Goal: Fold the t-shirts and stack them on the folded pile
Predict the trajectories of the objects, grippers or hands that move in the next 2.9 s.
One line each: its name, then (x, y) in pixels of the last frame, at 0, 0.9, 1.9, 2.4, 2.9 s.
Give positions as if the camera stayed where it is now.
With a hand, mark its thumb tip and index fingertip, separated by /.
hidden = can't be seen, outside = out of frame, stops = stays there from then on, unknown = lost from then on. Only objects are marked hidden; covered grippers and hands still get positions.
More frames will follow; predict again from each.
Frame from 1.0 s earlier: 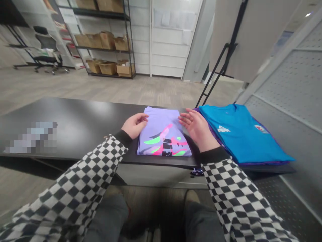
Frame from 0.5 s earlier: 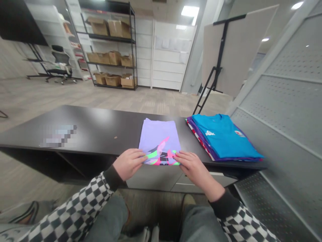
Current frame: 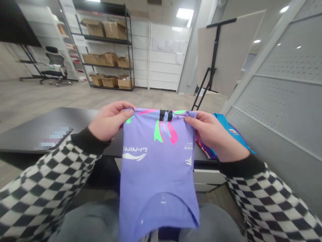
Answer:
lavender graphic t-shirt: (158, 171) (155, 140) (139, 137) (135, 150) (200, 224)
right hand: (182, 119)/(182, 119) (177, 119)/(176, 115) (132, 169)/(133, 155) (163, 164)/(159, 162) (248, 161)/(237, 161)

